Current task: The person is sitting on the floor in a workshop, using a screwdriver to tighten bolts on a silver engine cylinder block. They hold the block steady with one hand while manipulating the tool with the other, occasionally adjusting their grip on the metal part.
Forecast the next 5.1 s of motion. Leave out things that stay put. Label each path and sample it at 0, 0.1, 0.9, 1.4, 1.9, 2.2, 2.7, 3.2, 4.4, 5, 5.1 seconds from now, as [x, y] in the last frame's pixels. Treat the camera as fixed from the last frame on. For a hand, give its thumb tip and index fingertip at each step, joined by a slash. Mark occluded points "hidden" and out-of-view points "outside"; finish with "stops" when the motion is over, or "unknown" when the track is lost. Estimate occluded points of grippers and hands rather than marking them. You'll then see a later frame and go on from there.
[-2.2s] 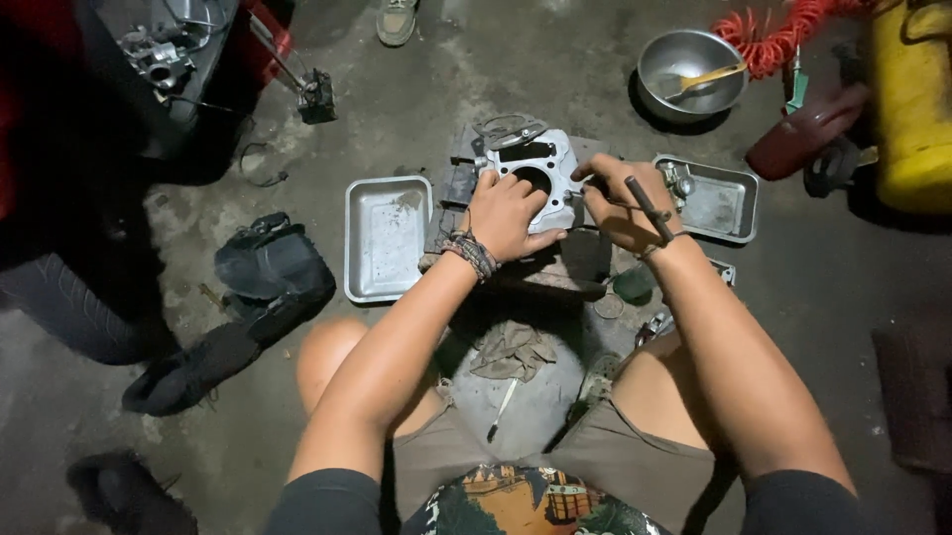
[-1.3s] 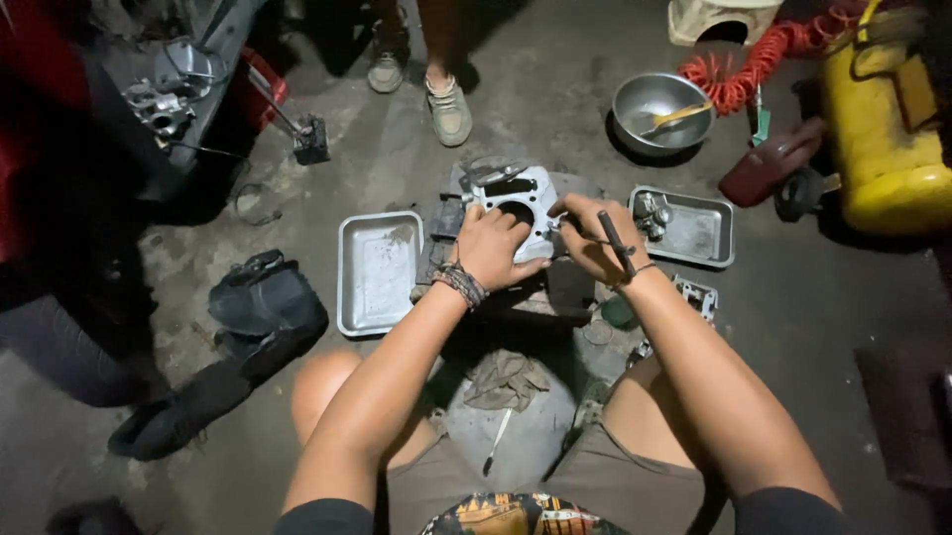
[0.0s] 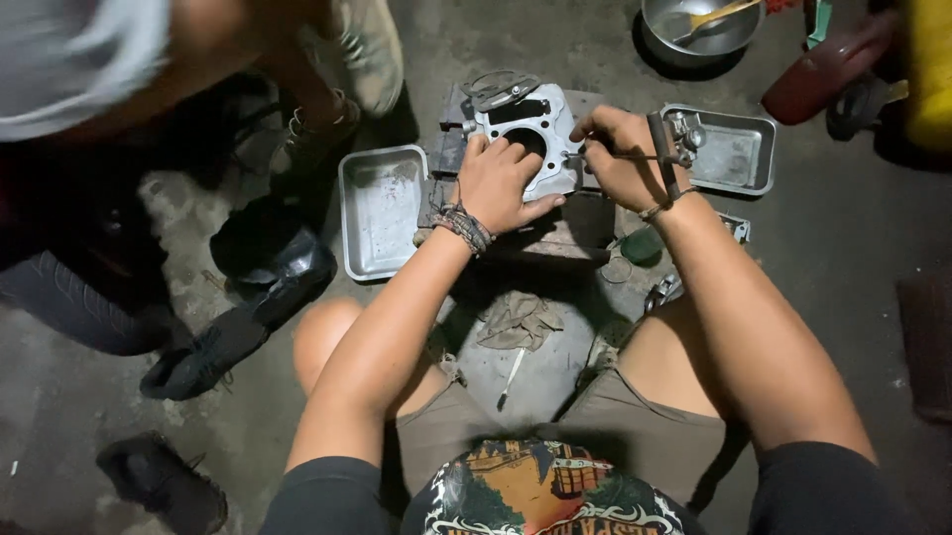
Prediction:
T-handle metal tool: [634, 156] [632, 156] [624, 158] [620, 164] [633, 149] [633, 150] [640, 145] [639, 147] [594, 188] [638, 152] [645, 144]
right hand: [598, 138]/[579, 136] [598, 139]/[580, 138] [588, 141]/[574, 142] [590, 149]/[570, 145] [597, 137]/[576, 142] [593, 138]/[576, 145] [600, 139]/[582, 143] [599, 139]/[582, 145] [576, 169]/[570, 158] [593, 141]/[575, 140] [600, 141]/[582, 137]

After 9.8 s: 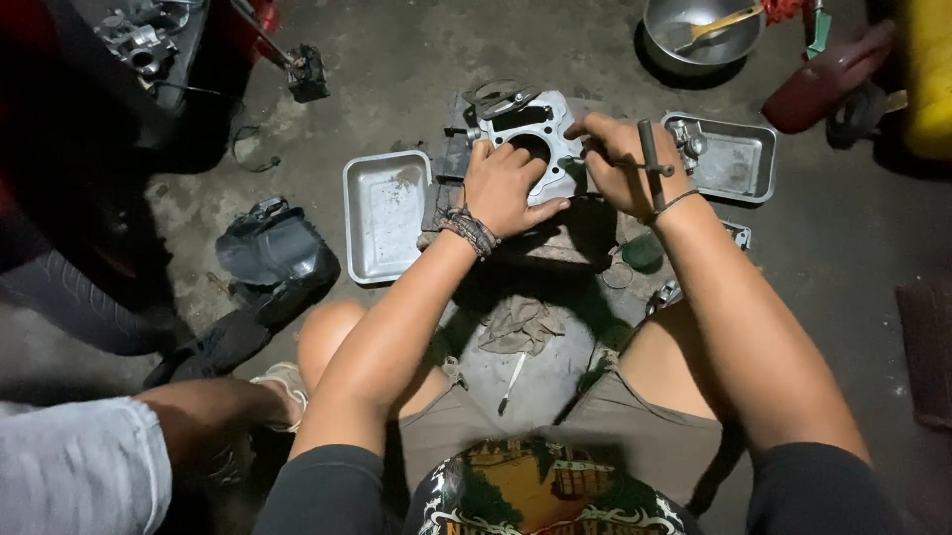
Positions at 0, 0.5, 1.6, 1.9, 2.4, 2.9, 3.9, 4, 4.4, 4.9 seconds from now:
T-handle metal tool: [631, 165] [629, 167] [623, 206] [646, 183] [642, 187] [646, 174] [618, 133] [630, 128] [618, 132] [634, 133]
right hand: [596, 146]/[575, 136] [593, 146]/[575, 138] [580, 177]/[573, 164] [594, 166]/[588, 154] [592, 166]/[586, 158] [593, 164]/[589, 155] [583, 142]/[568, 131] [589, 142]/[577, 131] [586, 142]/[573, 128] [596, 140]/[583, 131]

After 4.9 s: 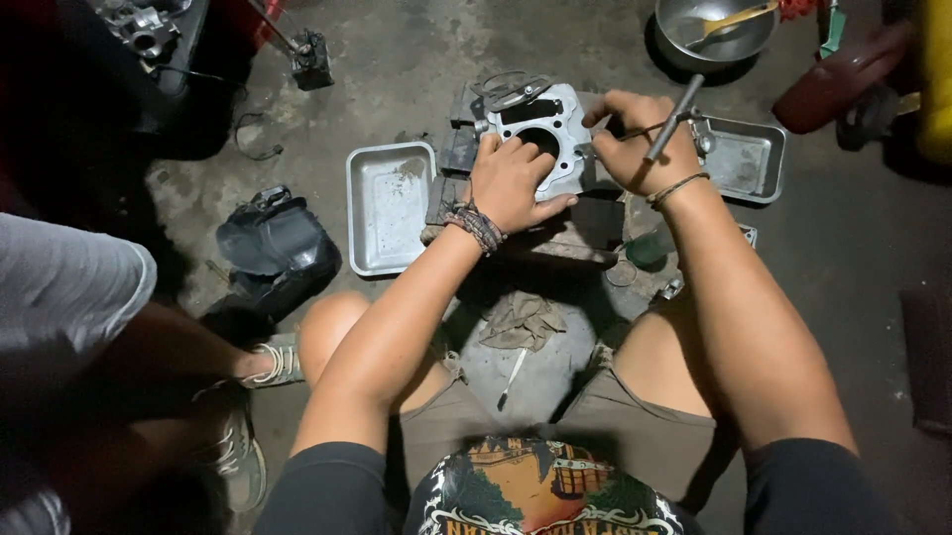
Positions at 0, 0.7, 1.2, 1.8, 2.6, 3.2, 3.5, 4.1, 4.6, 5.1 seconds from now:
T-handle metal tool: [647, 129] [660, 141] [678, 131] [673, 139] [686, 175] [680, 178] [710, 158] [687, 168] [657, 190] [668, 190]
left hand: [574, 195]/[542, 173] [574, 195]/[543, 171] [575, 196]/[543, 171] [576, 196]/[543, 173] [577, 198]/[543, 173] [577, 198]/[544, 170] [576, 197]/[545, 171] [576, 198]/[544, 174] [574, 202]/[550, 169] [501, 128]/[491, 114]
right hand: [608, 136]/[595, 126] [609, 139]/[603, 122] [623, 129]/[610, 112] [619, 137]/[605, 120] [623, 166]/[617, 147] [628, 165]/[619, 151] [643, 145]/[635, 129] [621, 151]/[614, 138] [608, 173]/[601, 161] [610, 173]/[600, 161]

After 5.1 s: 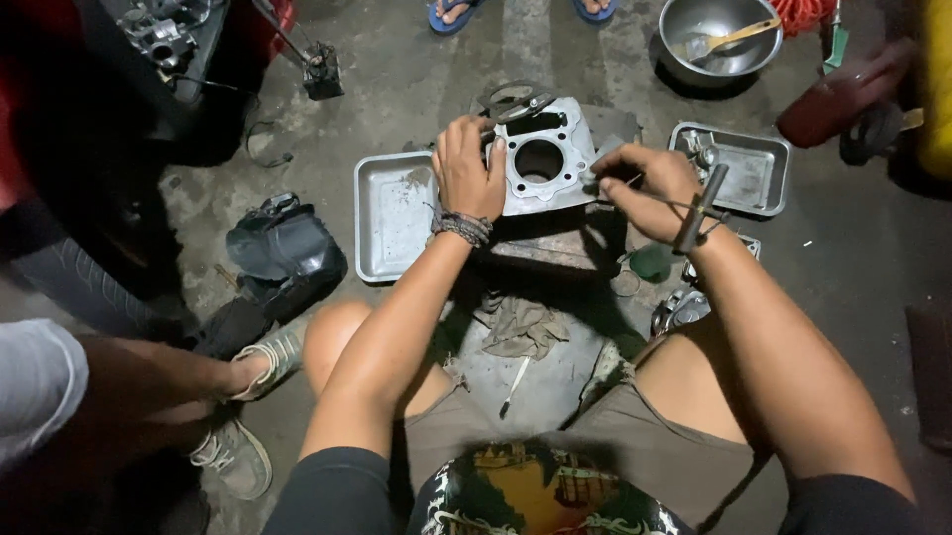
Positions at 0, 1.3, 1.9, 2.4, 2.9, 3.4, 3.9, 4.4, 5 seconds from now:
T-handle metal tool: [666, 201] [661, 202] [655, 213] [632, 229] [644, 222] [636, 234] [658, 217] [648, 223] [671, 211]
silver engine cylinder block: [540, 156] [541, 156] [540, 155] [541, 151] [548, 155] [551, 154] [560, 155] stops
left hand: [501, 140]/[492, 125] [509, 141]/[496, 124] [509, 138]/[497, 122] [505, 139]/[486, 120] [525, 150]/[482, 127] [541, 214]/[503, 122] [552, 221]/[524, 139] [518, 200]/[515, 164] [526, 201]/[522, 171]
right hand: [609, 184]/[599, 172] [615, 180]/[606, 167] [604, 188]/[594, 176] [579, 208]/[569, 192] [598, 193]/[591, 179] [580, 219]/[569, 206] [606, 199]/[597, 185] [593, 205]/[580, 195] [616, 200]/[602, 188]

